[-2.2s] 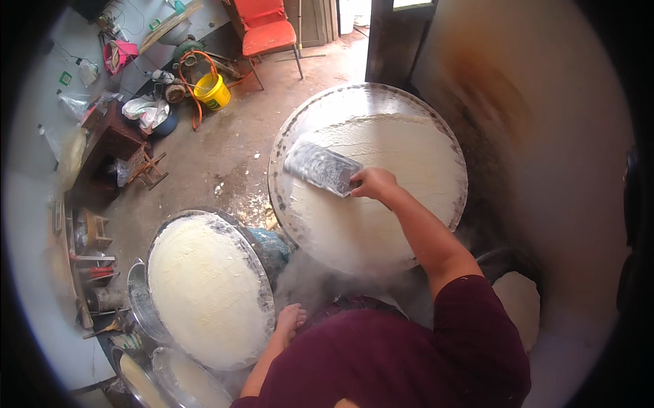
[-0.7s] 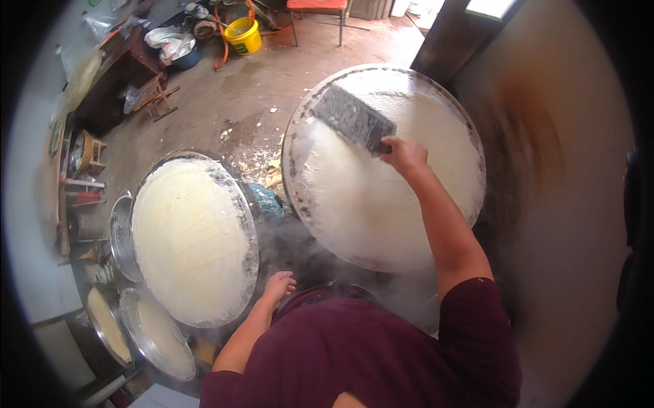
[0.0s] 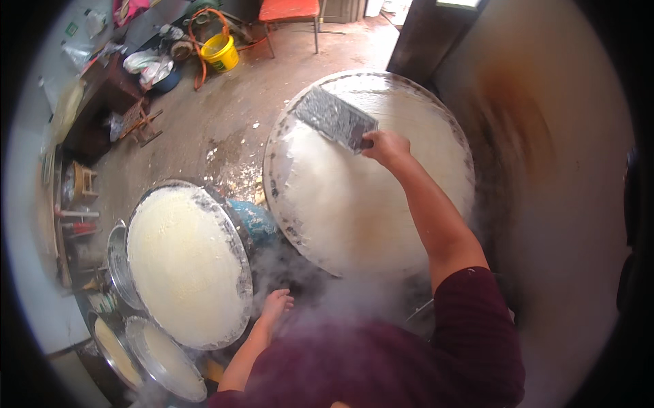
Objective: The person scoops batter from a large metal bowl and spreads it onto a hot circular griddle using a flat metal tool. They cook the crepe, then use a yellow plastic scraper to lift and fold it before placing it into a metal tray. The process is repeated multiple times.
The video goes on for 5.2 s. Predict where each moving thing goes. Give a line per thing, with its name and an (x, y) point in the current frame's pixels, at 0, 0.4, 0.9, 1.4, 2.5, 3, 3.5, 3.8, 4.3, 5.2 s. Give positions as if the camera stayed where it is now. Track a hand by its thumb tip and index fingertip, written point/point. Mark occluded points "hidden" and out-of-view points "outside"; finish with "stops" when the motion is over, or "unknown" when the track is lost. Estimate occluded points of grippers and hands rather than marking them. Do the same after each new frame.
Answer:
flat metal batter spreader: (335, 119) (436, 127) (483, 163) (263, 120) (201, 342) (189, 318) (369, 152) (309, 175) (306, 150) (344, 264)
left hand: (286, 298)/(288, 290) (285, 297)/(288, 290) (291, 296)/(294, 289) (278, 324)/(276, 317) (240, 361)/(243, 357) (253, 359)/(256, 358) (263, 343)/(263, 338) (266, 333)/(264, 326) (279, 338)/(278, 338) (272, 358)/(273, 354)
right hand: (371, 153)/(371, 138) (441, 161)/(450, 154) (478, 193)/(488, 188) (302, 142)/(298, 128) (214, 345)/(224, 344) (229, 336)/(225, 325) (400, 199)/(397, 187) (358, 187)/(348, 181) (328, 181)/(335, 191) (356, 298)/(358, 308)

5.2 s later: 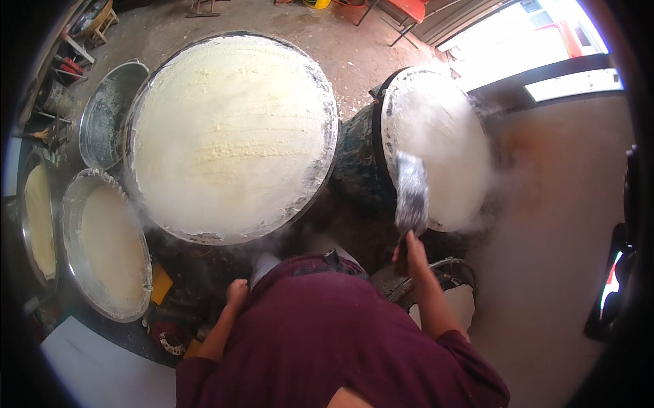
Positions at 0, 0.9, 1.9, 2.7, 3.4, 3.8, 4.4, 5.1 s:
flat metal batter spreader: (412, 196) (412, 197) (124, 247) (130, 273) (147, 268) stops
yellow plastic scraper: (160, 284) (160, 284) hidden hidden (160, 294) (162, 287) (199, 287) (221, 296)
left hand: (245, 287)/(245, 282) (259, 273)/(259, 265) (197, 311)/(197, 307) (195, 297)/(199, 296) (169, 278)/(168, 282) (171, 277)/(172, 279) (214, 281)/(223, 283) (212, 281)/(219, 285)
right hand: (411, 229)/(401, 241) (407, 236)/(401, 243) (178, 249)/(183, 247) (165, 266)/(167, 264) (205, 253)/(212, 256) (195, 262)/(205, 258) (219, 276)/(216, 267) (250, 283)/(244, 276)

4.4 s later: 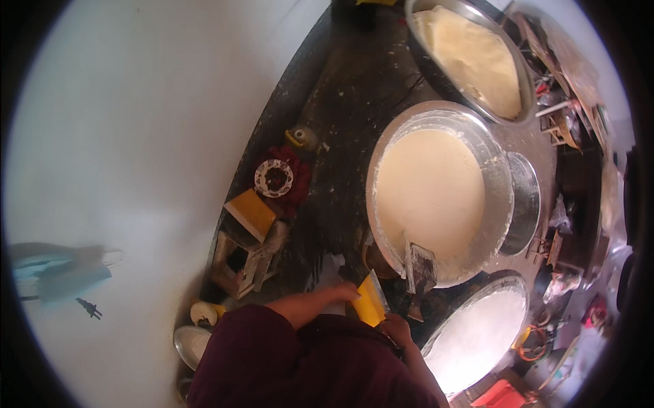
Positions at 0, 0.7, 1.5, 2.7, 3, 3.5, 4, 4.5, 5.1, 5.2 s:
yellow plastic scraper: (371, 300) (393, 370) outside outside outside outside outside outside outside outside
left hand: (360, 299)/(352, 300) (380, 324)/(372, 326) (359, 324)/(359, 316) (364, 352)/(364, 346) (362, 350)/(362, 344) (353, 360)/(352, 354) outside outside outside outside
right hand: (379, 327)/(383, 319) (369, 355)/(374, 348) (260, 394)/(261, 396) outside/(231, 407) outside (227, 393)/(226, 390) (242, 397)/(235, 387) outside/(233, 407) (192, 399)/(192, 399) (189, 402)/(189, 401)

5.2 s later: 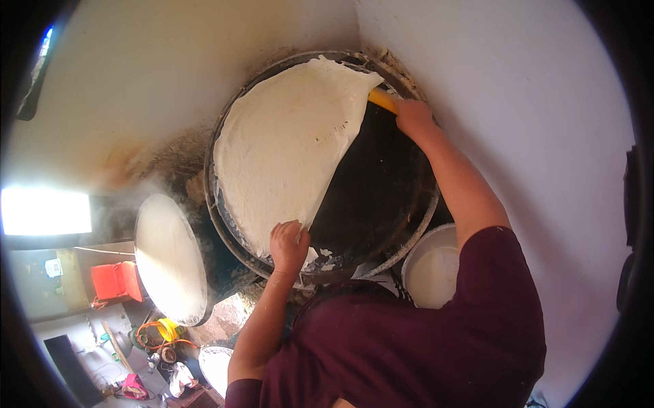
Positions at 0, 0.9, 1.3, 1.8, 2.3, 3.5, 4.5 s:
yellow plastic scraper: (383, 100) (310, 253) (293, 251) (312, 213) (330, 144) (406, 103) (315, 55)
large thin cooked crepe: (288, 141) (284, 156) (280, 152) (288, 120) (280, 113) (261, 188) (242, 261)
left hand: (303, 232)/(299, 228) (289, 217)/(280, 222) (278, 208)/(270, 213) (248, 137)/(240, 138) (227, 107)/(216, 114) (220, 288)/(218, 290) (265, 358)/(262, 360)
right hand: (403, 114)/(399, 107) (320, 258)/(318, 257) (306, 256)/(304, 253) (325, 227)/(315, 217) (345, 157)/(338, 146) (417, 118)/(420, 107) (329, 61)/(330, 58)

